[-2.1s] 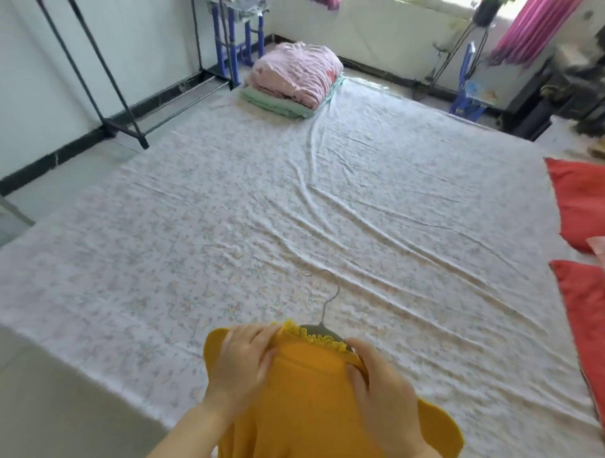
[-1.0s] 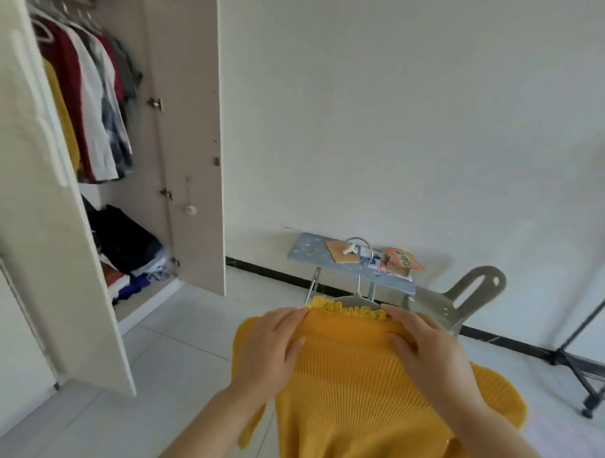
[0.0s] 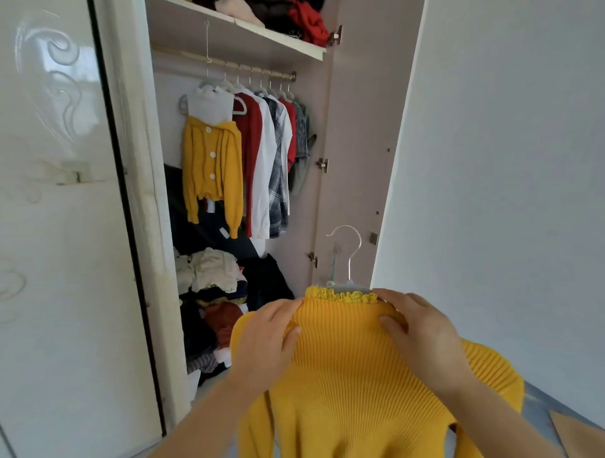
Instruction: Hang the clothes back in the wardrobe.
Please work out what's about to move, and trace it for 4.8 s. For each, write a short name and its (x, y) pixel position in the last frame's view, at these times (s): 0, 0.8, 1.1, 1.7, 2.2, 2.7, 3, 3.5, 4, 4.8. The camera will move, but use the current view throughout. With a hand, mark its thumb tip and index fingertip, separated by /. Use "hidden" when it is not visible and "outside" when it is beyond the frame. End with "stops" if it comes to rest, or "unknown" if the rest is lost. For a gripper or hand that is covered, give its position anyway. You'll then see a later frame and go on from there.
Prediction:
yellow ribbed sweater on a hanger: (345, 392) (281, 209) (271, 175) (220, 136) (205, 115) (204, 114) (206, 118) (205, 127) (219, 140) (219, 140)
left hand: (299, 322)/(300, 293) (256, 206)/(254, 191) (236, 177)/(233, 165) (189, 120)/(184, 106) (173, 93)/(169, 78) (177, 94)/(173, 80) (178, 100)/(174, 86) (179, 124)/(174, 111) (185, 170)/(177, 158) (207, 178)/(200, 158)
right hand: (382, 315)/(371, 289) (290, 195)/(286, 186) (266, 166)/(260, 157) (221, 107)/(214, 97) (210, 79)/(203, 71) (207, 81)/(201, 78) (204, 85)/(200, 76) (204, 117)/(198, 105) (210, 167)/(203, 155) (232, 183)/(225, 165)

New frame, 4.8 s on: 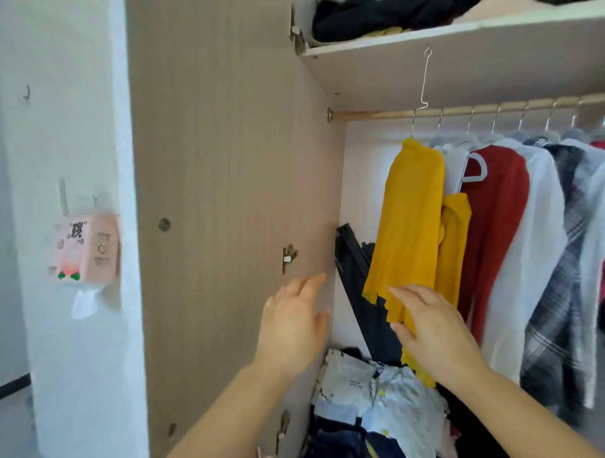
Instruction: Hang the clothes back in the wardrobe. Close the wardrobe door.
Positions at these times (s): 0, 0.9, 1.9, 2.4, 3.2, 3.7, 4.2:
white wardrobe door with gold swirls (left-hinged): (208, 236) (76, 196) (404, 207) (394, 204) (375, 212) (402, 191) (402, 191)
left hand: (325, 301)/(322, 261) (183, 291)/(135, 218) (455, 317)/(466, 261) (457, 313)/(466, 262) (455, 294)/(468, 265) outside unknown
right hand: (389, 318)/(385, 277) (357, 375)/(352, 298) (445, 221)/(436, 184) (469, 224)/(461, 200) (469, 228)/(471, 193) outside unknown

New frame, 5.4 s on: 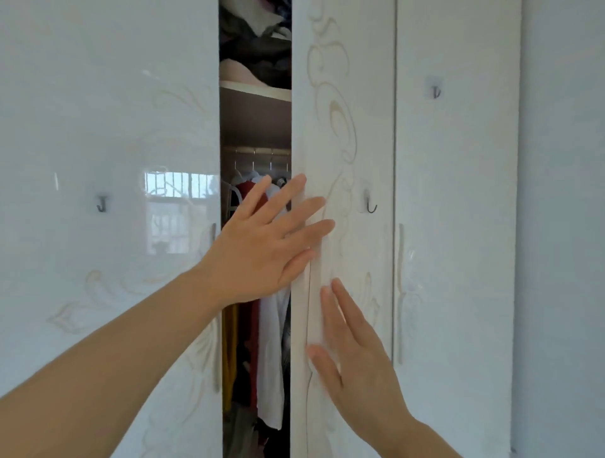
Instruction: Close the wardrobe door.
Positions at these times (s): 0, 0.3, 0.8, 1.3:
white wardrobe door with gold swirls (right-hinged): (344, 227) (313, 219) (296, 216) (289, 226)
left hand: (313, 242)/(322, 219) (245, 235)/(255, 214) (227, 243)/(229, 221) (232, 246)/(231, 222)
right hand: (310, 336)/(326, 282) (242, 312)/(259, 273) (225, 287)/(237, 267) (227, 287)/(239, 266)

